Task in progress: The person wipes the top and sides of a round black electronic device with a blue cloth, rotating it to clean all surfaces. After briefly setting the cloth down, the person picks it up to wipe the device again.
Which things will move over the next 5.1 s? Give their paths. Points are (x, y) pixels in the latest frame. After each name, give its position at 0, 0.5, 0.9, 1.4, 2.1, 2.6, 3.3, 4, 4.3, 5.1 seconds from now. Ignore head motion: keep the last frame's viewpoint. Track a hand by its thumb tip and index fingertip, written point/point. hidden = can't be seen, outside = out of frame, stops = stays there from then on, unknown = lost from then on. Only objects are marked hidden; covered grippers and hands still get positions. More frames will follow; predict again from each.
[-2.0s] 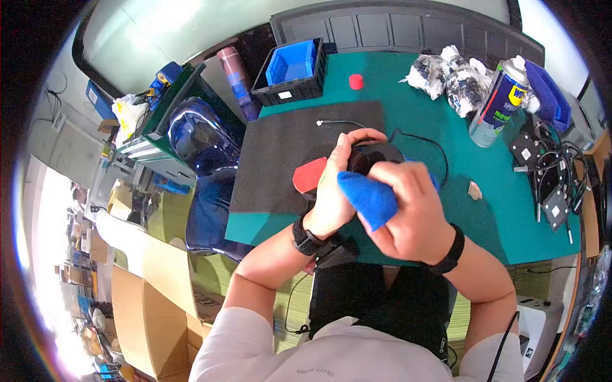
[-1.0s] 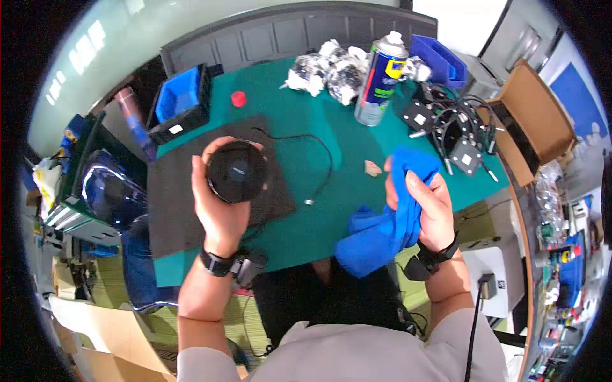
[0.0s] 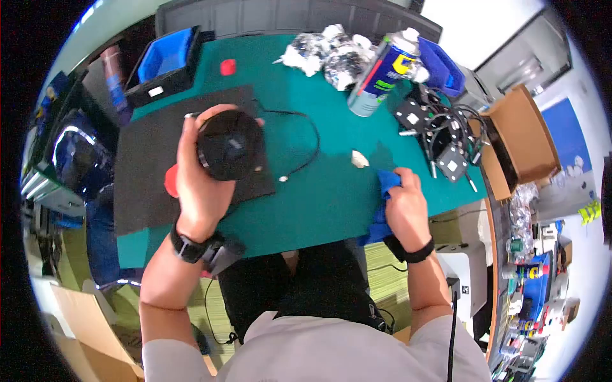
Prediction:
round black electronic device with cable: (230, 144) (231, 144) (224, 146) (242, 161) (242, 165) (245, 166) (226, 162) (244, 170) (247, 173) (250, 176)
blue microfiber cloth: (382, 208) (386, 207) (286, 166) (289, 180) (296, 192) (301, 191) (308, 190) (302, 186) (312, 200) (320, 201)
left hand: (189, 119)/(233, 104) (184, 121)/(230, 106) (181, 119)/(231, 105) (199, 120)/(250, 119) (201, 124)/(252, 126) (201, 124)/(255, 128) (181, 123)/(237, 120) (207, 127)/(258, 141) (212, 128)/(262, 147) (220, 130)/(271, 154)
right hand: (394, 195)/(393, 195) (405, 175)/(399, 164) (288, 166)/(285, 128) (289, 182)/(280, 148) (292, 195)/(273, 168) (293, 197)/(278, 164) (293, 184)/(291, 167) (281, 193)/(279, 164) (289, 202)/(283, 172) (291, 210)/(293, 173)

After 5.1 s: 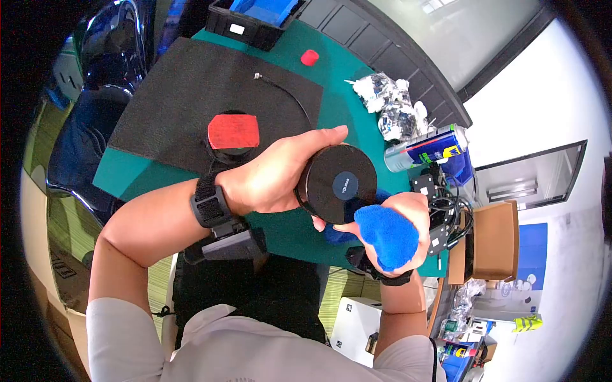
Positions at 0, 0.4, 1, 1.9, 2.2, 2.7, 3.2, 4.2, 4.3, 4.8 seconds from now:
round black electronic device with cable: (339, 183) (340, 185) (338, 176) (323, 144) (327, 150) (330, 125) (363, 156) (359, 167) (368, 173) (364, 171)
blue microfiber cloth: (384, 234) (380, 235) (368, 229) (344, 198) (367, 185) (362, 182) (358, 183) (357, 191) stops
left hand: (339, 126)/(367, 176) (340, 129)/(366, 176) (332, 112)/(365, 152) (294, 89)/(339, 110) (301, 92)/(342, 112) (288, 75)/(342, 81) (351, 118)/(372, 122) (353, 132)/(369, 132) (362, 148)/(375, 140) (365, 142)/(372, 139)
right hand: (342, 228)/(383, 203) (337, 230)/(383, 210) (336, 229)/(360, 212) (317, 225)/(339, 193) (382, 189)/(365, 165) (369, 140)/(356, 133) (366, 151)/(349, 131) (363, 164)/(352, 143) (357, 161)/(344, 146) (358, 163)/(348, 150)

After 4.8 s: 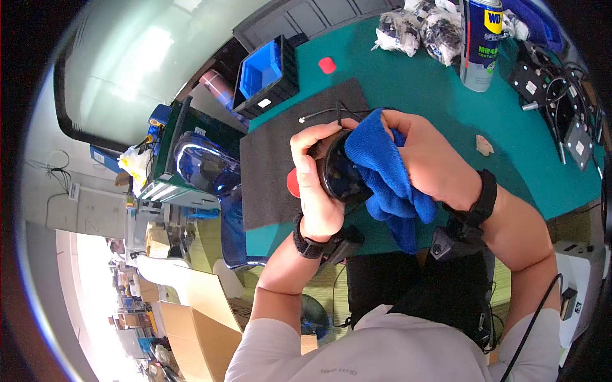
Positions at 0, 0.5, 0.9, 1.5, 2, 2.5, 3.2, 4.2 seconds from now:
round black electronic device with cable: (342, 168) (343, 164) (342, 163) (340, 163) (335, 158) (330, 155) (340, 164) (335, 159)
left hand: (300, 160)/(337, 130) (297, 152)/(334, 127) (296, 151)/(335, 128) (292, 148)/(330, 127) (283, 139)/(324, 120) (279, 140)/(318, 121) (295, 138)/(336, 126) (282, 135)/(322, 124)
right hand: (360, 150)/(352, 144) (359, 143)/(349, 137) (364, 149)/(357, 143) (361, 147)/(362, 151) (363, 134)/(353, 131) (357, 159)/(382, 155) (368, 151)/(392, 152) (363, 147)/(362, 149)

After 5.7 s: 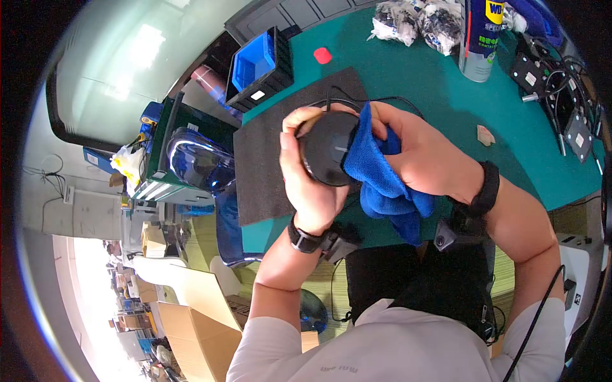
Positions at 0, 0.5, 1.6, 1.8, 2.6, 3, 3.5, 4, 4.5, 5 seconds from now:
left hand: (276, 136)/(316, 114) (279, 132)/(317, 109) (287, 135)/(328, 111) (269, 131)/(306, 107) (280, 135)/(323, 112) (281, 134)/(324, 114) (281, 134)/(326, 114) (281, 134)/(328, 113) (285, 135)/(330, 115) (288, 135)/(334, 116)
right hand: (359, 155)/(383, 150) (355, 165)/(378, 142) (366, 135)/(375, 128) (371, 123)/(358, 113) (363, 160)/(386, 137) (369, 164)/(388, 139) stops

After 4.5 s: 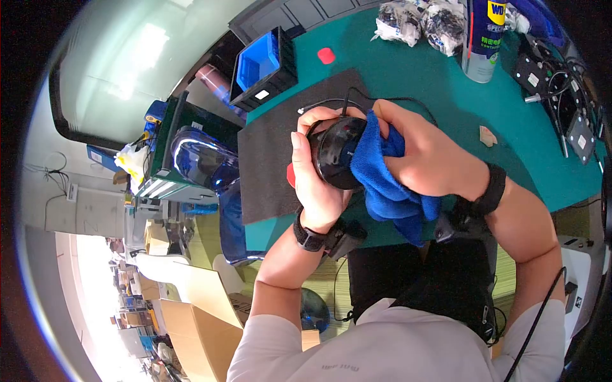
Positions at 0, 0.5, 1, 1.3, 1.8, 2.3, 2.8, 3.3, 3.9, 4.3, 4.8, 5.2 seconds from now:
round black electronic device with cable: (339, 152) (341, 153) (342, 155) (340, 156) (335, 149) (336, 147) (338, 146) (331, 144) (326, 147) (349, 152) (351, 151) (342, 149)
blue microfiber cloth: (386, 176) (384, 177) (383, 178) (396, 175) (393, 176) (396, 175) (399, 174) (388, 167) (392, 171) (392, 171) (393, 172) (387, 175)
left hand: (288, 135)/(333, 116) (292, 135)/(336, 117) (291, 136)/(332, 116) (281, 133)/(329, 118) (281, 127)/(323, 113) (286, 122)/(325, 113) (289, 119)/(330, 109) (283, 125)/(326, 103) (277, 124)/(316, 110) (303, 135)/(343, 113) (309, 138)/(346, 112) (294, 136)/(335, 113)
right hand: (369, 161)/(389, 141) (368, 165)/(388, 142) (369, 166)/(387, 142) (377, 171)/(390, 144) (376, 167)/(389, 142) (375, 159)/(387, 142) (377, 161)/(389, 143) (369, 136)/(366, 131) (373, 143)/(350, 123) (365, 129)/(382, 135) (368, 133)/(367, 127) (366, 141)/(377, 135)

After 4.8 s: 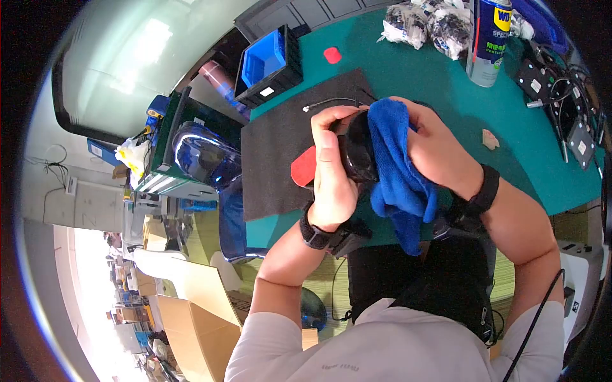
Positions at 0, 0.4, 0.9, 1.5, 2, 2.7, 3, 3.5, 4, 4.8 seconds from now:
round black electronic device with cable: (360, 148) (351, 146) (327, 135) (341, 150) (338, 141) (355, 148) (346, 157) (359, 158) (368, 150) (337, 137)
blue microfiber cloth: (399, 170) (393, 173) (386, 182) (392, 178) (388, 179) (398, 173) (401, 174) (404, 177) (410, 169) (386, 185)
left hand: (319, 133)/(355, 110) (304, 131)/(345, 110) (279, 127)/(316, 103) (287, 159)/(315, 112) (284, 136)/(316, 102) (326, 156)/(351, 112) (289, 172)/(323, 121) (355, 161)/(370, 123) (349, 154)/(366, 109) (282, 121)/(317, 92)
right hand: (375, 131)/(375, 126) (374, 139)/(385, 134) (366, 161)/(373, 147) (373, 145)/(357, 129) (369, 146)/(365, 140) (377, 135)/(367, 112) (402, 145)/(374, 124) (376, 147)/(385, 126) (390, 114)/(381, 111) (366, 159)/(375, 135)

